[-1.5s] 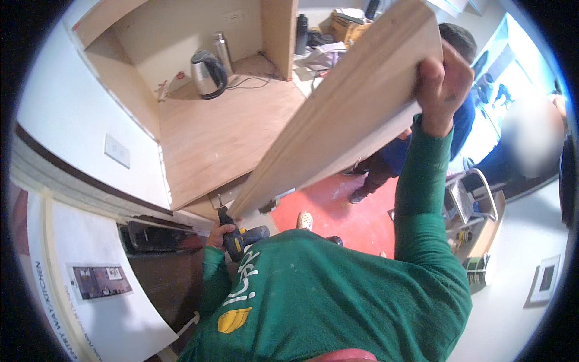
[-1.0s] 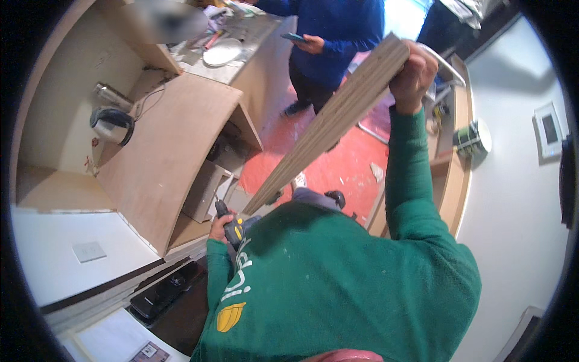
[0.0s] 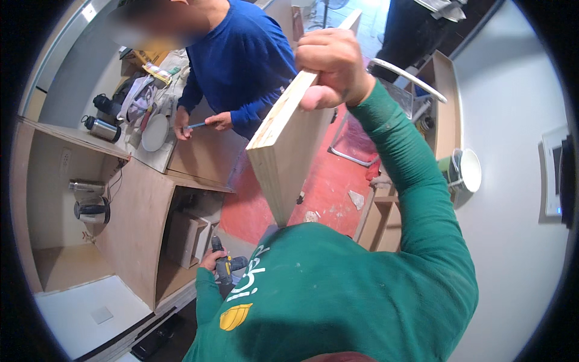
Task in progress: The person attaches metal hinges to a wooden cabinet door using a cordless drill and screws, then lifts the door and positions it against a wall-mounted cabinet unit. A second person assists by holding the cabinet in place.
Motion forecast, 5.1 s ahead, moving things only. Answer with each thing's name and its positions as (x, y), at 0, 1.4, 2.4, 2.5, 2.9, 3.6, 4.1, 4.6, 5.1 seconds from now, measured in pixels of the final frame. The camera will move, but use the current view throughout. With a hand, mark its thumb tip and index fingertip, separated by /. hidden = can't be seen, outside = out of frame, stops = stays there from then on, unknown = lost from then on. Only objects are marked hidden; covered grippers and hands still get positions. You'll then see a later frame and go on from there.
plywood cabinet door with hinges: (299, 136) outside outside outside outside outside (475, 17) (496, 40) (510, 76)
black and yellow cordless drill: (224, 262) hidden hidden hidden hidden hidden (392, 22) (424, 38) (451, 56)
left hand: (224, 254)/(225, 252) (182, 175)/(177, 184) (264, 45)/(260, 49) (275, 37)/(271, 41) (309, 18)/(307, 21) (377, 25)/(374, 27) (405, 34)/(402, 35) (411, 37)/(408, 38) (456, 58)/(454, 59)
right hand: (288, 111)/(317, 69) outside outside outside outside outside/(448, 2) (483, 17)/(487, 28) (510, 38)/(514, 51) (530, 80)/(531, 89)

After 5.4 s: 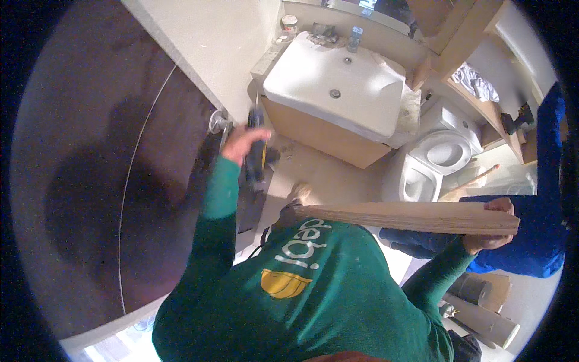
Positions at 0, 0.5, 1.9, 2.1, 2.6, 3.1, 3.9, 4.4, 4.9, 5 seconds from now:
plywood cabinet door with hinges: (407, 217) (401, 162) (405, 159) (407, 161) (411, 137) (439, 140) (395, 83) (347, 106) (347, 113) (346, 114)
black and yellow cordless drill: (257, 145) (268, 46) (263, 66) (262, 69) (262, 62) stops
left hand: (265, 133)/(263, 132) (279, 45)/(272, 42) (271, 71)/(265, 64) (270, 51)/(264, 53) (379, 63)/(378, 67) (399, 73)/(399, 64) (351, 69)/(352, 90) (292, 78)/(298, 95) (288, 82)/(286, 99) (289, 78)/(285, 95)
right hand: (503, 237)/(490, 207) (490, 189)/(480, 180) (488, 180)/(477, 184) (481, 174)/(479, 180) (476, 163)/(467, 174) (454, 141)/(464, 160) (405, 58)/(431, 81) (319, 52)/(340, 62) (406, 115)/(423, 115) (415, 140)/(423, 146)

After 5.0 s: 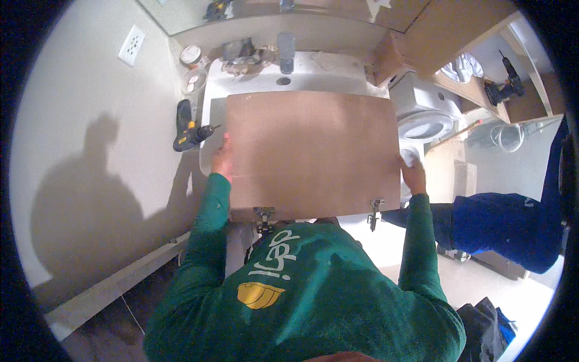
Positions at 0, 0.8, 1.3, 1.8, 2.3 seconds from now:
plywood cabinet door with hinges: (312, 154) (301, 132) (300, 127) (296, 120) (330, 151)
left hand: (228, 132)/(231, 144) (213, 134)/(211, 134) (220, 150)/(208, 140) (211, 141)/(195, 138) (220, 71)/(177, 38)
right hand: (398, 155)/(407, 155) (374, 140)/(377, 145) (363, 136)/(369, 144) (361, 131)/(359, 136) (413, 126)/(419, 117)

